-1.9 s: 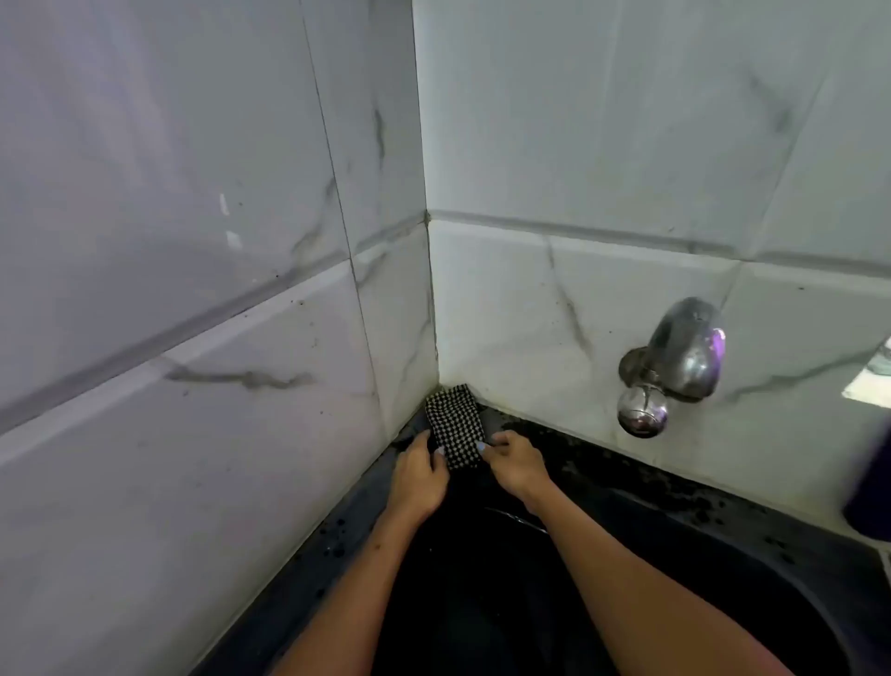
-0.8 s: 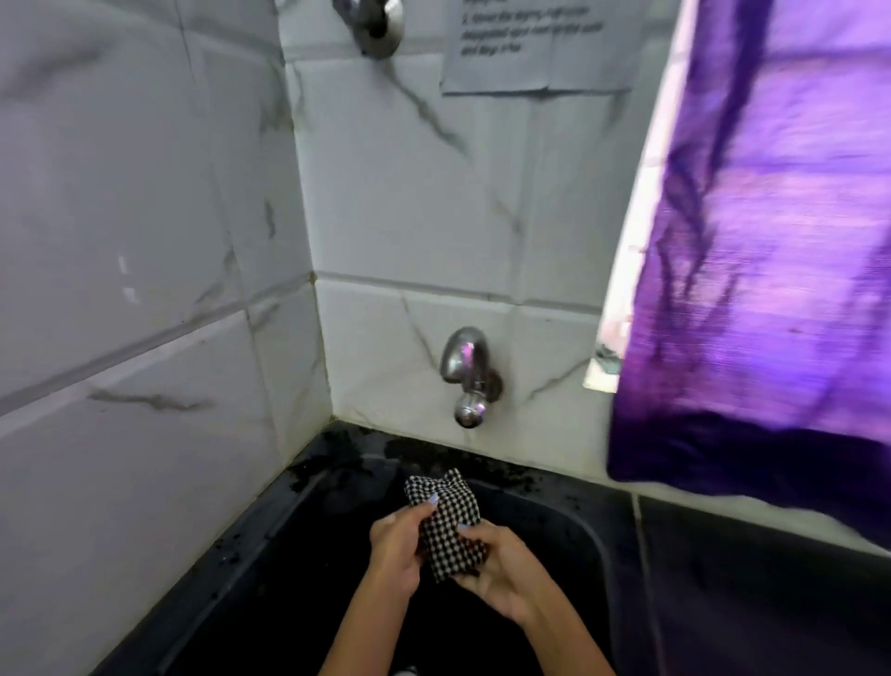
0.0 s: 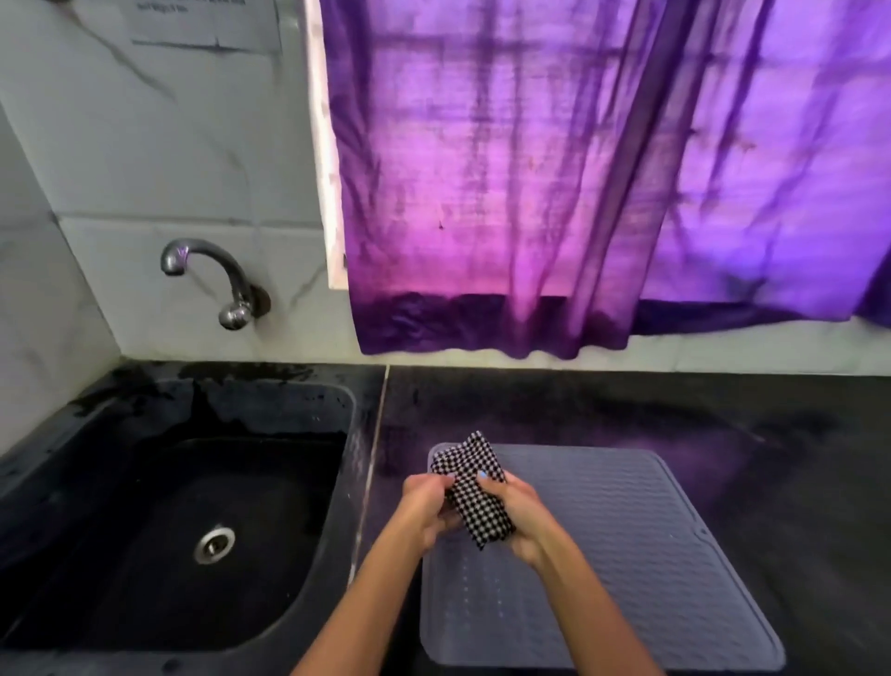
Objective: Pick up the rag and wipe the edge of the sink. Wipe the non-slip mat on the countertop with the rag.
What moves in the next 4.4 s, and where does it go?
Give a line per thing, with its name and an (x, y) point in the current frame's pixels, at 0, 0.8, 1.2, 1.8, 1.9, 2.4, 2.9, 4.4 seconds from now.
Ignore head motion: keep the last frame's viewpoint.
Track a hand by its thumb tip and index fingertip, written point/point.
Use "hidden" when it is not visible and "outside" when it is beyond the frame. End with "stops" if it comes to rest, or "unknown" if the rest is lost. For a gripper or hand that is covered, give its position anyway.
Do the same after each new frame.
black-and-white checkered rag: (473, 491) (478, 456) (456, 509) (490, 484) (503, 465) (452, 490) (476, 440) (502, 452)
left hand: (452, 483)/(459, 479) (436, 532)/(430, 496) (426, 536)/(428, 500) (426, 538)/(427, 496) (426, 537)/(426, 495) (429, 536)/(421, 491) (431, 534)/(424, 488) (429, 527)/(423, 484)
right hand: (475, 479)/(467, 472) (489, 504)/(491, 454) (437, 560)/(445, 563) (497, 479)/(481, 470) (502, 471)/(493, 454) (456, 531)/(449, 482) (484, 475)/(478, 435) (510, 452)/(501, 441)

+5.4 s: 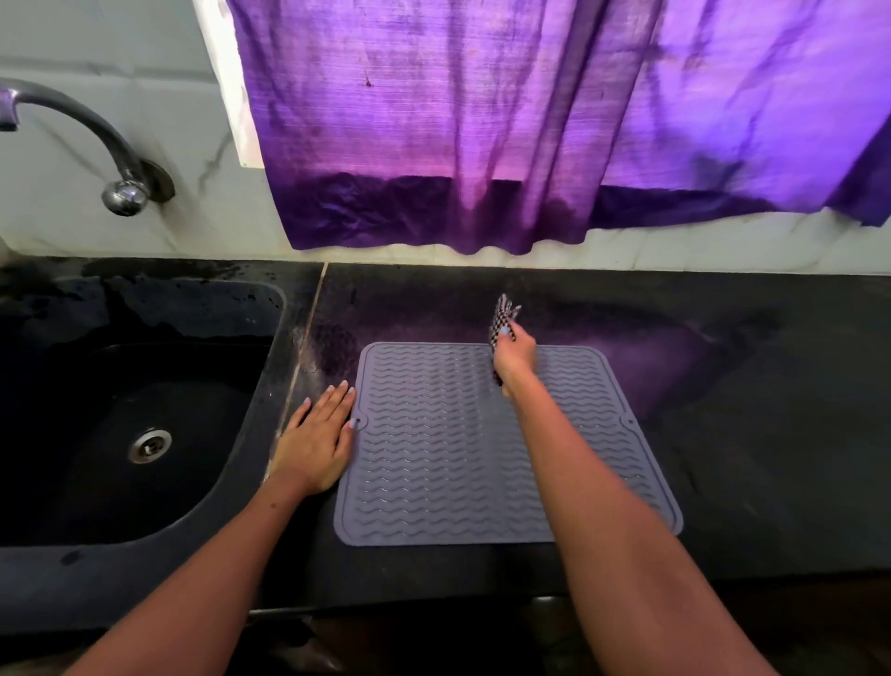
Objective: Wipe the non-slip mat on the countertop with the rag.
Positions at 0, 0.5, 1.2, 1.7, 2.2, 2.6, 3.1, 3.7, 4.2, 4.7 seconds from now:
black-and-white checkered rag: (503, 329) (478, 358) (515, 358) (570, 342) (541, 360) (578, 343) (572, 358) (591, 386) (600, 380) (599, 420)
right hand: (498, 335)/(498, 324) (488, 385)/(477, 344) (508, 386)/(513, 347) (571, 343)/(575, 330) (543, 393)/(539, 347) (578, 351)/(579, 334) (567, 386)/(570, 349) (585, 412)/(593, 373) (604, 398)/(600, 375) (601, 456)/(608, 408)

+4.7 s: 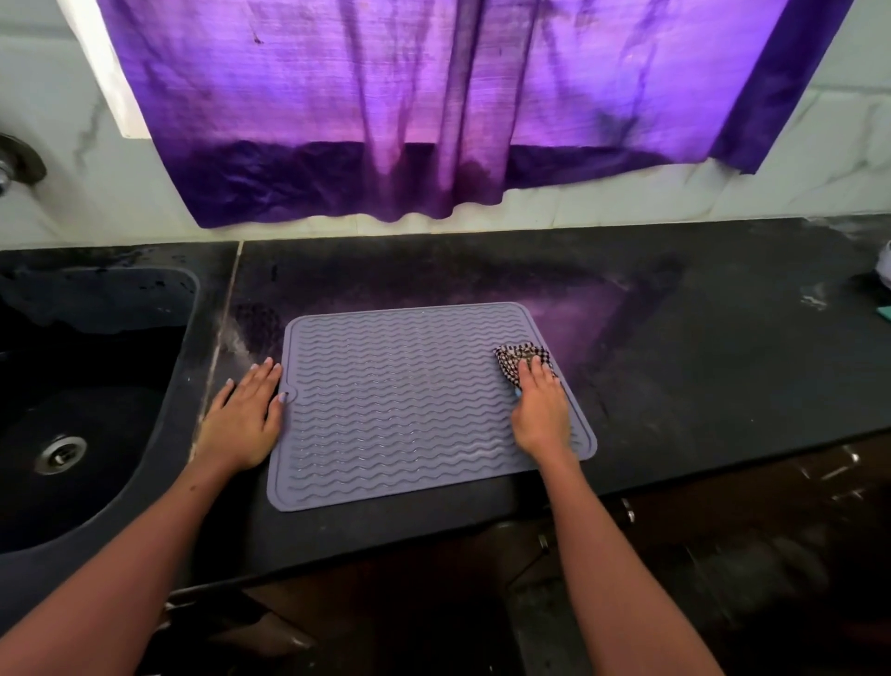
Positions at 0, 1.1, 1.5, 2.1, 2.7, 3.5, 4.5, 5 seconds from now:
black-and-white checkered rag: (522, 365) (539, 391) (568, 380) (555, 398) (494, 410) (447, 425) (381, 436) (355, 442)
right hand: (526, 397)/(530, 353) (532, 416)/(540, 380) (571, 405)/(583, 379) (548, 420)/(559, 393) (481, 447)/(490, 397) (441, 470)/(436, 413) (399, 469)/(373, 431) (376, 451)/(338, 426)

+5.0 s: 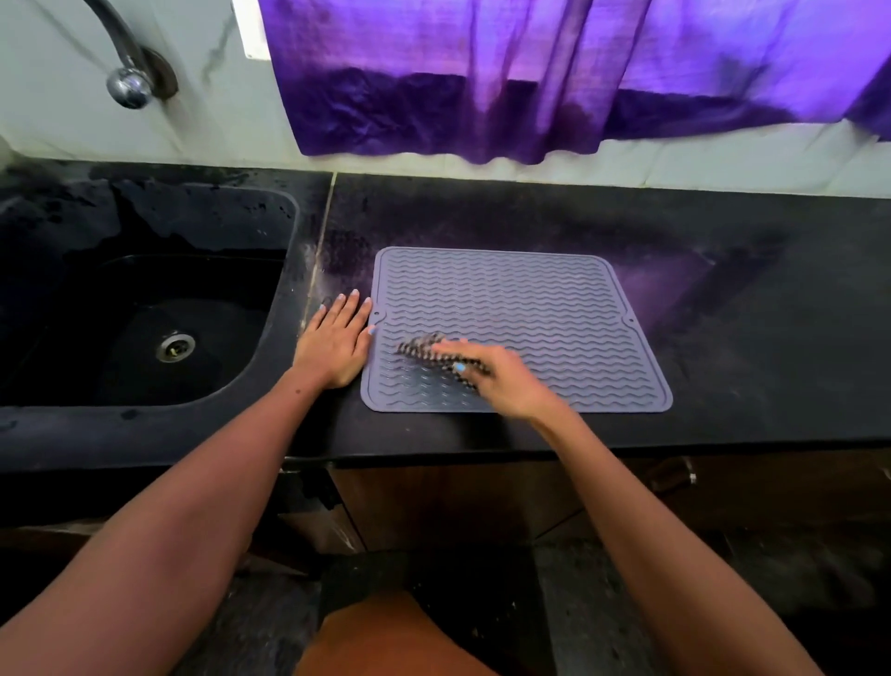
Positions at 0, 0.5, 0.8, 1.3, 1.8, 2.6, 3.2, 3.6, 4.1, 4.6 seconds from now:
black-and-white checkered rag: (443, 360) (420, 374) (434, 351) (403, 365) (411, 308) (427, 269) (403, 301) (402, 286) (411, 280) (414, 270)
left hand: (369, 326)/(364, 297) (370, 326)/(364, 297) (366, 332)/(364, 302) (364, 332)/(364, 302) (362, 331)/(364, 303) (365, 301)/(360, 271) (368, 304)/(364, 281) (367, 306)/(370, 278) (370, 294)/(372, 270) (367, 292)/(365, 267)
right hand: (461, 371)/(429, 343) (459, 396)/(419, 374) (441, 348)/(428, 318) (406, 425)/(392, 403) (412, 352)/(405, 301) (427, 293)/(432, 254) (414, 325)/(402, 288) (396, 315)/(394, 271) (417, 289)/(417, 263) (413, 310)/(407, 258)

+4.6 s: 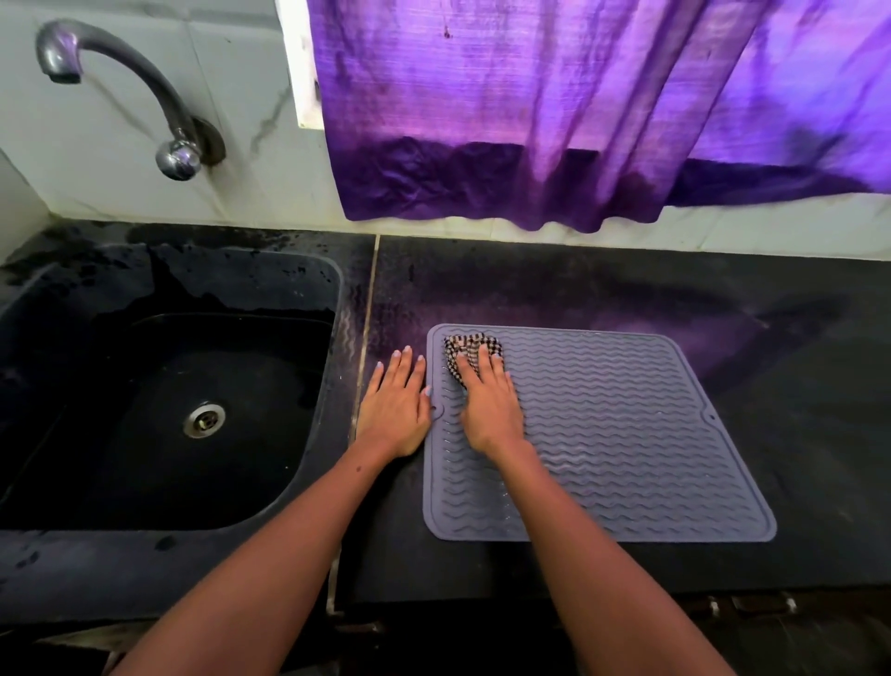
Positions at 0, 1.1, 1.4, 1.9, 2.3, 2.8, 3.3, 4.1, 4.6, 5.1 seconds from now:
black-and-white checkered rag: (473, 358) (513, 358) (516, 355) (538, 365) (536, 362) (573, 346) (568, 363) (606, 368) (658, 350) (650, 370)
right hand: (471, 402)/(465, 344) (502, 401)/(500, 344) (516, 384)/(509, 341) (529, 401)/(530, 350) (526, 393)/(527, 351) (589, 374)/(588, 333) (567, 390)/(565, 351) (588, 389)/(597, 357) (669, 369)/(674, 344) (637, 394)/(641, 360)

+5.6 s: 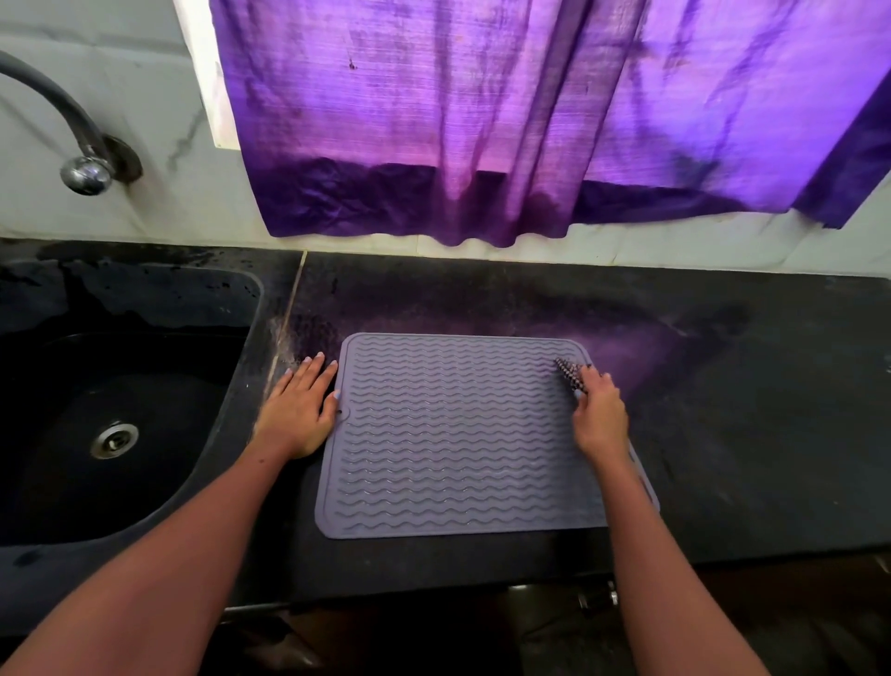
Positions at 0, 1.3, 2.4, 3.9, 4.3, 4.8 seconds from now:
black-and-white checkered rag: (572, 375) (519, 399) (469, 404) (399, 419) (395, 398) (364, 437)
right hand: (584, 396)/(586, 369) (497, 416)/(518, 386) (473, 427)/(468, 390) (365, 448)/(390, 402) (398, 409)/(401, 378) (343, 469)/(351, 421)

